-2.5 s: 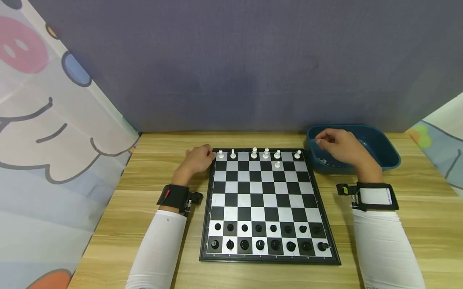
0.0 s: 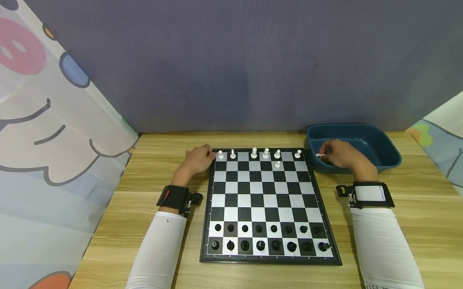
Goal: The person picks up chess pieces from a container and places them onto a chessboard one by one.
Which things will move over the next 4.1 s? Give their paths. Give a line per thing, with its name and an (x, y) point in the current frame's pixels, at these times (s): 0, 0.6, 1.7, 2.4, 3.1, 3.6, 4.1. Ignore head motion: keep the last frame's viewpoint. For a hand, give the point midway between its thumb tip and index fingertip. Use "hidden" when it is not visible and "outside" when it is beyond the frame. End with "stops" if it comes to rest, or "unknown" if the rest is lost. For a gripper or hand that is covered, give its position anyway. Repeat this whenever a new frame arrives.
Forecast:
white chess pawn: (320, 155) (318, 154) (323, 138) (314, 132) (286, 139) (272, 146) (254, 150)
right hand: (325, 157) (326, 155) (328, 136) (321, 129) (290, 139) (276, 144) (255, 149)

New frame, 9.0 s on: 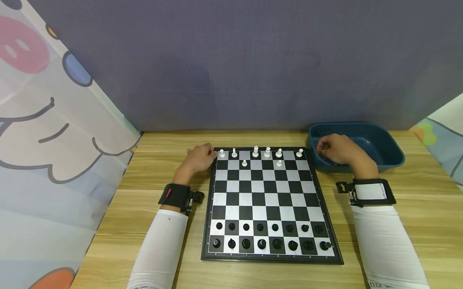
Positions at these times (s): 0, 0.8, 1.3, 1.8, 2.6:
white chess bishop: hidden hidden (320, 152) (319, 147) (313, 140)
right hand: (324, 152) (323, 150) (325, 148) (326, 144) (319, 136)

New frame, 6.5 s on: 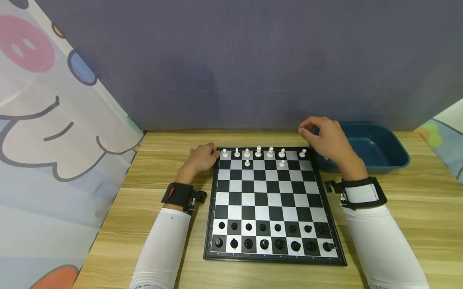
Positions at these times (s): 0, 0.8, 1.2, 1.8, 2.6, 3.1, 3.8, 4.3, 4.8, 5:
white chess pawn: hidden hidden hidden hidden hidden (325, 145) (319, 138) (309, 139) (290, 145) (284, 146)
right hand: (302, 129) (328, 150) (325, 154) (327, 153) (327, 147) (328, 142) (325, 136) (315, 137) (295, 142) (289, 144)

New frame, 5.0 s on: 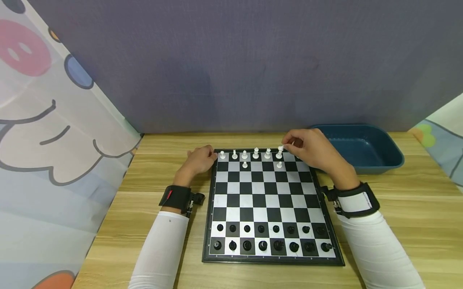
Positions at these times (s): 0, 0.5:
white chess pawn: (281, 148) (264, 149)
right hand: (286, 146) (267, 149)

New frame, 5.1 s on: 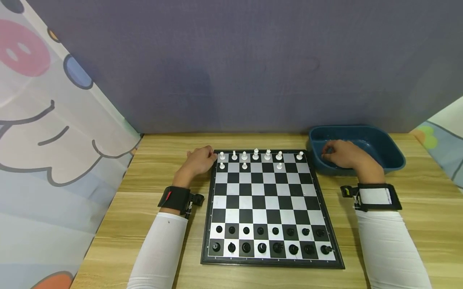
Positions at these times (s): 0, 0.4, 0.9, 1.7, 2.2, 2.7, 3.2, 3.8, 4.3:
white chess pawn: hidden hidden hidden hidden (320, 151) (320, 142) (318, 138) (310, 138) (304, 145)
right hand: (327, 155) (320, 155) (322, 157) (321, 152) (323, 149) (325, 142) (323, 132) (315, 137) (310, 143)

